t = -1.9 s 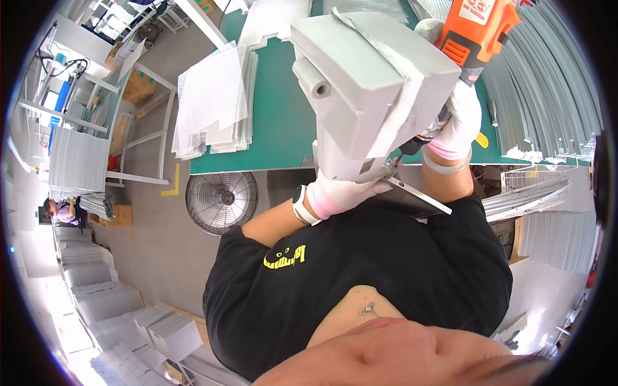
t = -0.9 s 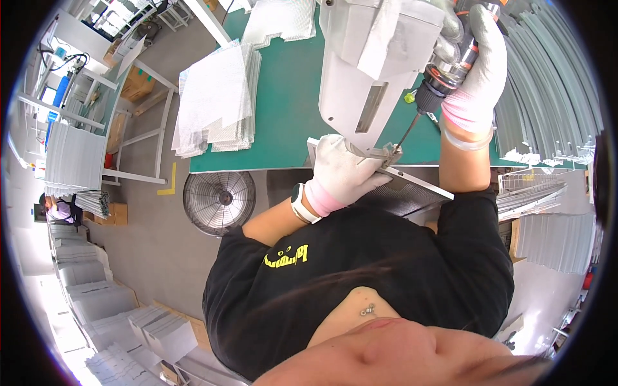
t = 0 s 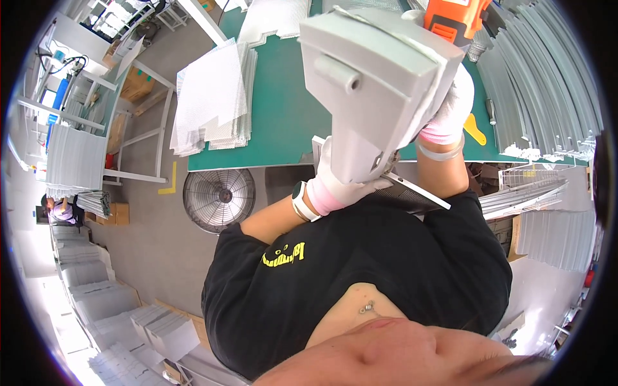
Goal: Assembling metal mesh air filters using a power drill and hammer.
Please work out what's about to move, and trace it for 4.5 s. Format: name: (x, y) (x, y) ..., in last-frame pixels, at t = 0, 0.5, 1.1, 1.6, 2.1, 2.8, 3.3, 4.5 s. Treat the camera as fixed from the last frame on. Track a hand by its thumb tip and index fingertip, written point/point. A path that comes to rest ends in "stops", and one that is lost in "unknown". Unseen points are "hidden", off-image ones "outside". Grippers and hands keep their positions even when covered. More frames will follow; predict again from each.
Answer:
orange power drill with grey screw feeder: (406, 72) (420, 20) outside stops
framed metal mesh filter: (398, 193) (386, 183) (338, 140) (338, 140) (338, 140) (338, 140) (338, 140) (347, 125)
hammer with yellow-green tip: hidden (432, 118) (432, 118) (406, 95) (399, 94) (387, 104) (376, 112) (440, 120)
left hand: (384, 189)/(387, 161) (382, 169)/(380, 149) (387, 174)/(397, 167) (465, 273)/(474, 269) (424, 284)/(444, 290) (429, 301)/(428, 293) (287, 213)/(287, 206) (313, 192)/(311, 180)

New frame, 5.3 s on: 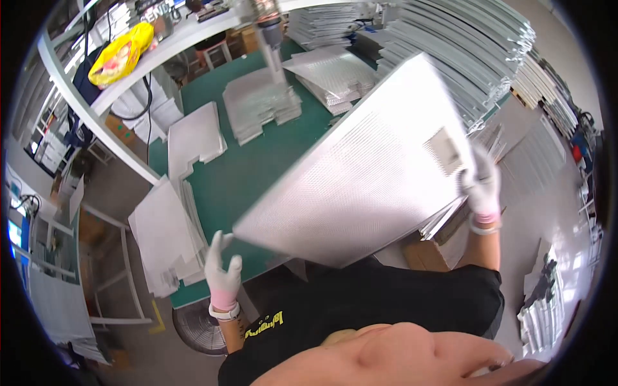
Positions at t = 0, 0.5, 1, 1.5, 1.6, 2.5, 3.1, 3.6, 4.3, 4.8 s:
notched metal mesh sheet: hidden hidden hidden hidden hidden (158, 236) (222, 226) (254, 200) (285, 194) (285, 194)
notched metal mesh sheet: hidden hidden hidden hidden hidden (155, 235) (197, 237) (192, 229) (201, 231) (242, 163)
notched metal mesh sheet: hidden hidden hidden hidden hidden (153, 235) (198, 236) (194, 233) (201, 231) (147, 241)
left hand: (234, 253)/(218, 234) (204, 257)/(179, 250) (193, 258)/(169, 256) (193, 261)/(173, 255) (191, 262)/(171, 256) (171, 267)/(154, 258) (261, 276)/(240, 267) (198, 293)/(198, 284) (221, 277)/(214, 267) (170, 278)/(175, 264)
right hand: (465, 173)/(467, 146) (543, 14)/(539, 14) unknown

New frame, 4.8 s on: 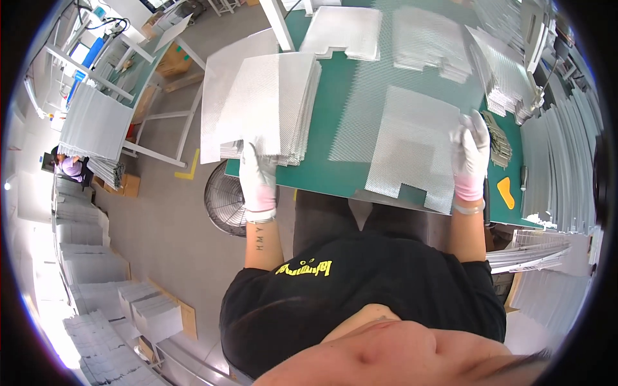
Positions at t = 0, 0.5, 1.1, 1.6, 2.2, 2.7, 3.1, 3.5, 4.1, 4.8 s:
notched metal mesh sheet: (406, 87) (423, 131) (423, 145) (422, 145) (421, 144) (402, 130) stops
notched metal mesh sheet: (241, 96) (257, 105) stops
notched metal mesh sheet: hidden hidden hidden hidden hidden (430, 41) (430, 41) (429, 36) (402, 38) (351, 54)
left hand: (247, 145)/(260, 134) (367, 163)/(351, 133) (383, 171)/(378, 143) (381, 172)/(376, 145) (379, 172)/(378, 143) (365, 170)/(358, 139) (370, 166)/(361, 138) (373, 155)/(362, 138) (372, 127)/(365, 101) (355, 107)/(355, 95)
right hand: (464, 133)/(470, 112) (458, 180)/(464, 165) (442, 186)/(455, 168) (439, 188)/(452, 171) (442, 187)/(453, 172) (430, 139)/(437, 130) (402, 43)/(414, 42) (411, 25)/(425, 23) (396, 123)/(423, 87) (440, 60)/(444, 54)

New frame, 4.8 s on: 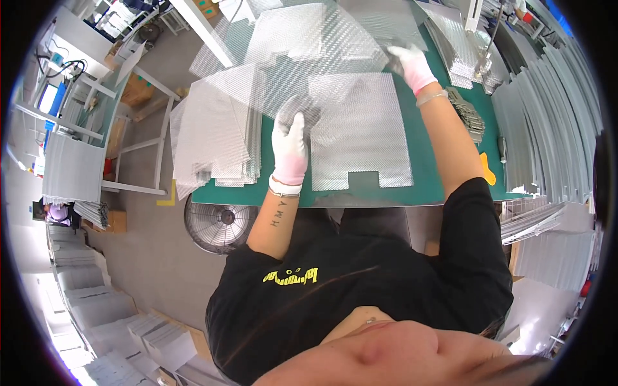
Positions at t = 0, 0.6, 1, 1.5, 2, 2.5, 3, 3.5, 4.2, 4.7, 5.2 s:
notched metal mesh sheet: (285, 60) (317, 29) (312, 50) (357, 125) (355, 130) (355, 130) (349, 129) (349, 129) (349, 129) (349, 129) hidden
notched metal mesh sheet: (287, 34) (287, 34) (287, 34) (287, 34) (287, 34) (287, 34) (287, 34) (275, 30) outside (342, 111) (354, 123)
left hand: (298, 115)/(297, 102) (324, 83)/(322, 73) (296, 102)/(288, 86) (330, 161)/(305, 127) (332, 160)/(311, 131) (332, 160)/(312, 131) (335, 153)/(322, 130) (319, 184)/(304, 150) (315, 198)/(304, 170) (278, 149)/(283, 131) (329, 159)/(307, 129)
right hand: (387, 43)/(392, 35) (396, 13)/(398, 9) (407, 25)/(419, 25) (403, 157)/(423, 116) (392, 153)/(406, 123) (393, 153)/(401, 131) (303, 57)/(313, 56) (297, 48)/(300, 34) outside (417, 144)/(415, 124) (404, 162)/(404, 147)

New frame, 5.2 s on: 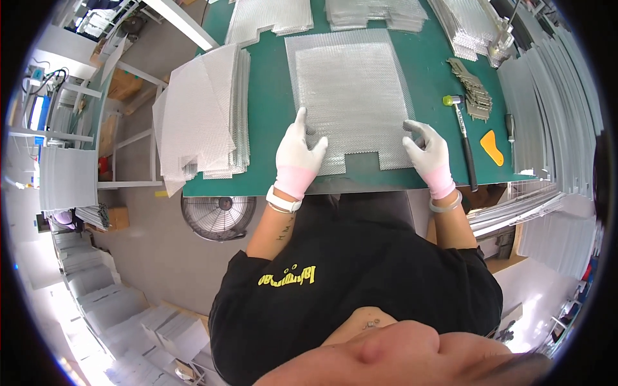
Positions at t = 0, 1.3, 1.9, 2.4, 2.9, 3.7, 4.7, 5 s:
notched metal mesh sheet: hidden hidden (503, 14) hidden hidden (364, 91) (351, 103) (353, 104)
left hand: (324, 140)/(298, 107) (324, 138)/(311, 109) (352, 145)/(348, 119) (339, 162)/(338, 133) (342, 146)/(342, 128) (326, 146)/(302, 113) (330, 147)/(309, 118) (324, 142)/(308, 108)
right hand: (407, 141)/(406, 124) (471, 25)/(491, 23) (469, 25)/(498, 19) unknown

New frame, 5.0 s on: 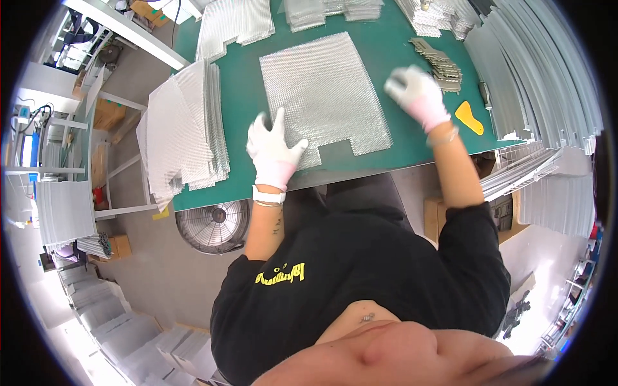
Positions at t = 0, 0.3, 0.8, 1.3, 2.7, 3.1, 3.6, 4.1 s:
notched metal mesh sheet: (323, 98) (330, 119) (329, 123) (330, 126) (337, 142) (341, 148) (346, 128) (352, 139)
grey-green plastic latch: hidden hidden (353, 207) (350, 189) (384, 190) (387, 194) (364, 178) (376, 193)
left hand: (300, 139)/(280, 109) (311, 168)/(307, 139) (320, 187)/(331, 184) (324, 184)/(332, 183) (379, 177)/(384, 147) (377, 184)/(383, 156) (362, 162)/(376, 139) (377, 173)/(386, 150)
right hand: (390, 85)/(395, 79) (427, 45)/(425, 43) (357, 213)/(354, 201) (352, 193)/(347, 189) (389, 177)/(378, 177) (386, 183)/(380, 183) (357, 178)/(350, 191) (380, 177)/(367, 185)

